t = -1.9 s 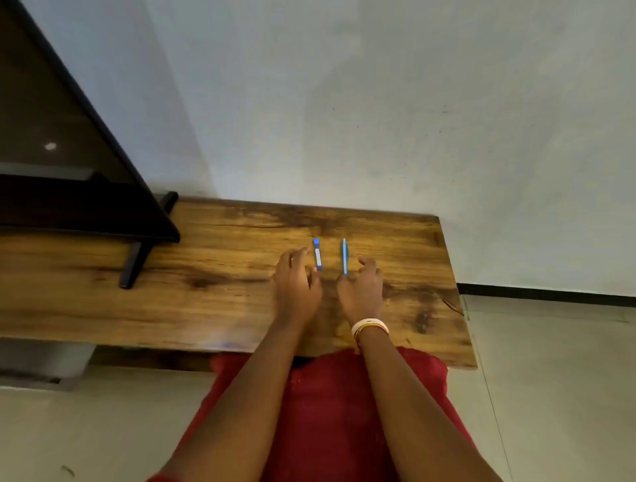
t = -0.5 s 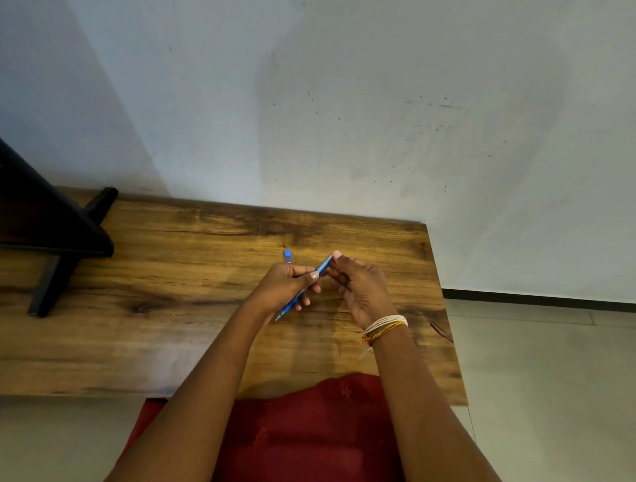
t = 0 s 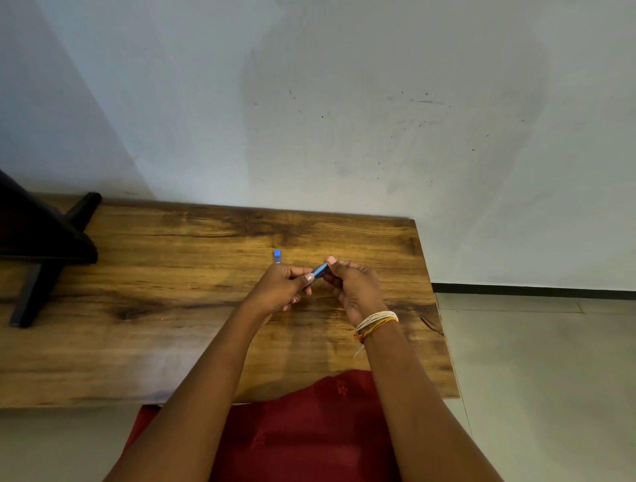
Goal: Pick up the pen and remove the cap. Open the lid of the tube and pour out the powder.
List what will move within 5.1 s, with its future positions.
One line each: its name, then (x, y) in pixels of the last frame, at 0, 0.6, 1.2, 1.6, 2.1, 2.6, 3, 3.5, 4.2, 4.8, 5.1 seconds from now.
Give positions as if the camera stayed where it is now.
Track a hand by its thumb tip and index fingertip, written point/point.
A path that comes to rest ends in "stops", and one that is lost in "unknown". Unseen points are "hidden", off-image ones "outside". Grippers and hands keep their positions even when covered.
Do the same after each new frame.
blue mechanical pencil: (303, 284) (310, 285) (321, 292) (342, 302) (339, 304) (298, 330) stops
small pencil end cap: (328, 263) (343, 265) (364, 282) (366, 286) stops
clear pencil lead tube: (277, 260) (277, 260) (277, 260) (277, 260) (277, 260) (277, 260) (277, 269) (270, 273) (283, 273) (281, 275) (275, 274)
blue tube lid: (276, 253) (276, 253) (276, 253) (276, 253) (276, 253) (276, 253) (275, 254) (259, 256) (294, 265) stops
left hand: (309, 276)/(316, 270) (314, 278)/(322, 274) (327, 278)/(324, 277) (342, 286)/(336, 289) (343, 288)/(333, 287) (287, 261)/(288, 272) (254, 260)/(260, 268) (273, 264)/(273, 271) (284, 270)/(289, 264) (280, 272)/(288, 269) (272, 273)/(281, 272)
right hand: (326, 260)/(326, 263) (339, 263)/(335, 267) (364, 279)/(367, 283) (366, 282)/(371, 282) (382, 281)/(385, 284) (348, 271)/(341, 277) (275, 277)/(285, 277) (265, 280)/(273, 282) (297, 262)/(295, 266) (296, 267)/(293, 271) (295, 261)/(295, 264)

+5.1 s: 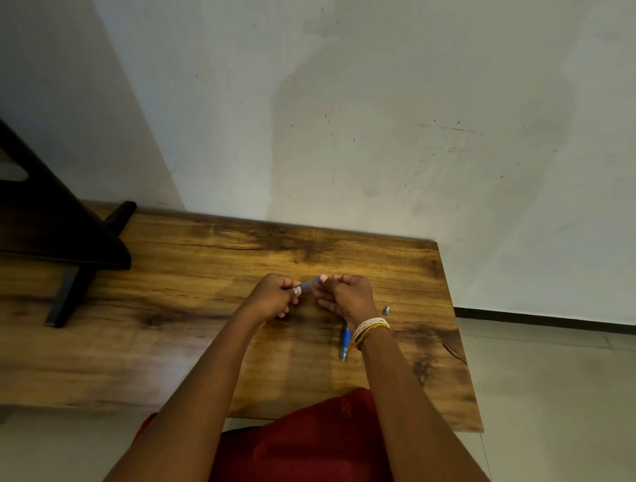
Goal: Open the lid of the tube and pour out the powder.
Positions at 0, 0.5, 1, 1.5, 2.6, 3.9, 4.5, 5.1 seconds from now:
clear pencil lead tube: (299, 288) (281, 279) (285, 283) (273, 273) (279, 273) (280, 272) (280, 267) (293, 271)
left hand: (297, 288)/(305, 287) (276, 284)/(281, 279) (285, 285)/(286, 281) (278, 273)/(273, 267) (282, 271)/(280, 263) (281, 274)/(279, 268) (281, 273)/(282, 270) (294, 277)/(295, 268)
right hand: (320, 277)/(319, 280) (317, 273)/(316, 276) (307, 278)/(305, 280) (298, 281)/(297, 278) (300, 280)/(299, 279) (314, 261)/(313, 266) (329, 255)/(327, 260) (331, 257)/(326, 258)

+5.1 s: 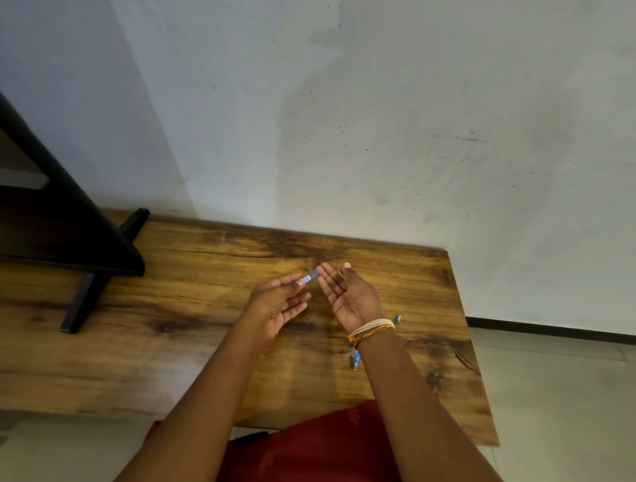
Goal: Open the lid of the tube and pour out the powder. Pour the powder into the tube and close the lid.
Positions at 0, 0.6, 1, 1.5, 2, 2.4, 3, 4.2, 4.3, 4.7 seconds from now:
clear pencil lead tube: (306, 279) (317, 296) (323, 305) (322, 306) (313, 294) (311, 290) (319, 288) (320, 286) (319, 287) (315, 290)
blue tube lid: (329, 283) (329, 283) (329, 283) (329, 283) (331, 285) (335, 271) (331, 270) (334, 275) stops
left hand: (304, 284)/(305, 276) (318, 296)/(314, 292) (326, 304)/(323, 303) (323, 302)/(320, 306) (313, 291)/(313, 293) (312, 289)/(312, 289) (314, 289)/(318, 287) (313, 287)/(318, 285) (311, 287)/(317, 286) (307, 288)/(313, 285)
right hand: (341, 265)/(335, 265) (373, 266)/(371, 276) (378, 277)/(376, 286) (378, 279)/(380, 285) (339, 285)/(331, 276) (337, 276)/(334, 271) (335, 273)/(329, 265) (339, 277)/(336, 271) (339, 277)/(334, 271) (338, 279)/(331, 273)

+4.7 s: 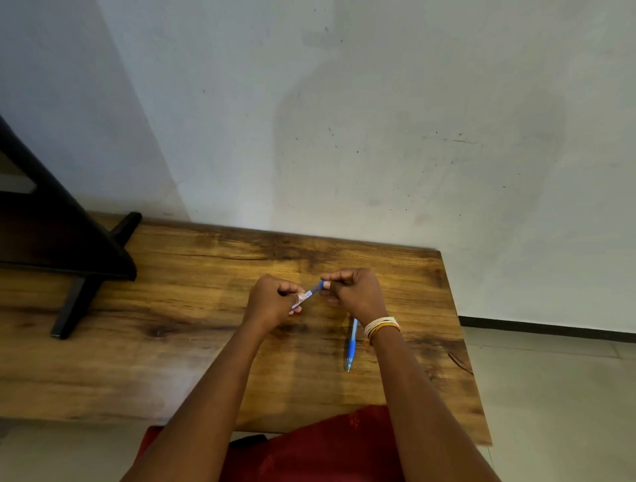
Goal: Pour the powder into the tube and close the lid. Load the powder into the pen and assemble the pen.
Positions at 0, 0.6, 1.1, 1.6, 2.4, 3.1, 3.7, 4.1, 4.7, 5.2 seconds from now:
blue mechanical pencil: (354, 335) (354, 335) (354, 335) (354, 335) (354, 335) (342, 326) (322, 293) (324, 292) (327, 279) (328, 277)
left hand: (296, 295)/(303, 293) (302, 298)/(304, 296) (301, 297)/(304, 296) (310, 304)/(307, 300) (317, 293)/(312, 287) (346, 314)/(338, 307) (327, 283)/(337, 274) (340, 278)/(340, 286) (340, 275)/(340, 284) (336, 277)/(339, 261)
right hand: (327, 286)/(321, 280) (326, 282)/(321, 279) (325, 285)/(318, 279) (326, 286)/(325, 283) (358, 289)/(356, 291) (360, 296)/(381, 295) (338, 284)/(349, 295) (336, 283)/(345, 296) (349, 270)/(348, 270) (365, 248)/(364, 250)

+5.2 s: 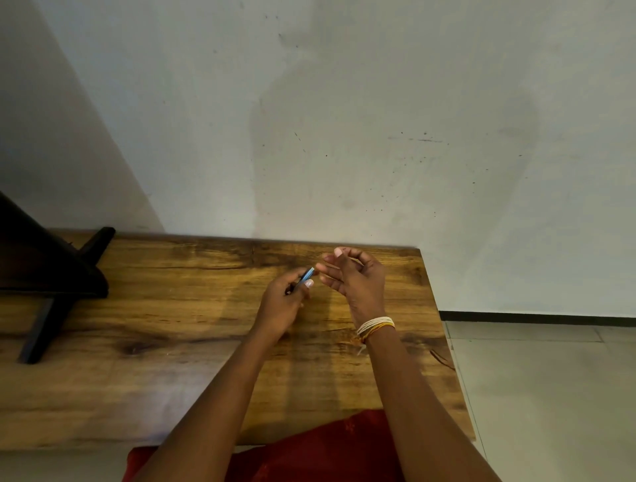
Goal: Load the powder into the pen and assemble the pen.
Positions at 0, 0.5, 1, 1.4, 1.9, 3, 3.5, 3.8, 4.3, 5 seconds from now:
blue mechanical pencil: (301, 280) (298, 280) (297, 280) (295, 281) (298, 280) (324, 298) (322, 299) (320, 298) (318, 298) (326, 287)
small pencil end cap: (365, 325) (365, 325) (365, 325) (365, 325) (365, 325) (365, 325) (349, 309) (341, 287) (332, 290) (356, 271)
left hand: (309, 280)/(313, 264) (305, 278)/(311, 264) (303, 278)/(309, 265) (304, 279)/(308, 265) (307, 277)/(312, 262) (326, 292)/(338, 292) (324, 295)/(334, 290) (322, 295)/(332, 287) (320, 299)/(328, 288) (324, 300)/(313, 289)
right hand: (336, 250)/(336, 251) (333, 250)/(333, 252) (331, 251)/(330, 253) (312, 259)/(312, 260) (329, 258)/(322, 268) (366, 310)/(381, 313) (348, 306)/(352, 307) (344, 290)/(341, 286) (337, 288)/(329, 281) (358, 264)/(349, 269)

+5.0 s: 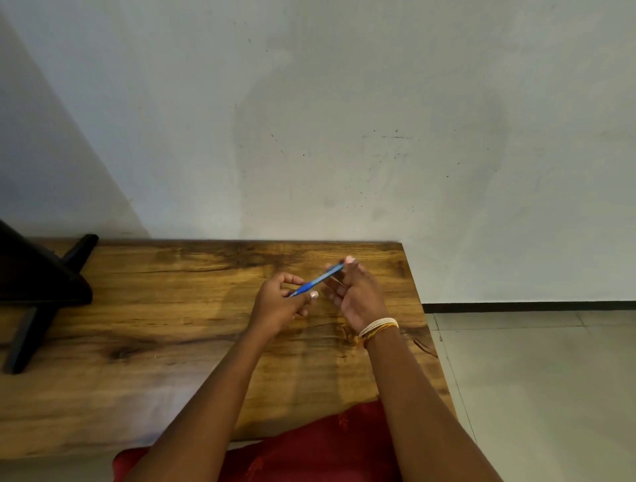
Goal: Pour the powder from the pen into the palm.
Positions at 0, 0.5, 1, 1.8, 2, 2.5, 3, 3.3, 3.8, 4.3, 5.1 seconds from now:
blue mechanical pencil: (316, 281) (354, 288) (356, 284) (353, 281) (354, 281) (355, 280) (356, 281) (353, 275) (354, 260) (357, 259) (363, 240)
small pencil end cap: (344, 264) (384, 268) (386, 265) (384, 260) (383, 259) (389, 262) (389, 263) (387, 256) (390, 240) (395, 242) (404, 226)
left hand: (314, 294)/(303, 284) (304, 298)/(312, 306) (307, 294)/(316, 313) (298, 285)/(320, 311) (298, 284)/(321, 310) (291, 280)/(319, 307) (288, 280)/(315, 305) (288, 279)/(315, 303) (286, 261)/(316, 279) (285, 258)/(317, 274) (283, 239)/(318, 261)
right hand: (345, 258)/(337, 263) (384, 262)/(373, 279) (386, 260)/(374, 277) (383, 252)/(372, 272) (384, 251)/(372, 272) (389, 256)/(376, 274) (389, 257)/(376, 275) (385, 249)/(376, 270) (388, 232)/(378, 254) (393, 233)/(382, 255) (405, 216)/(391, 239)

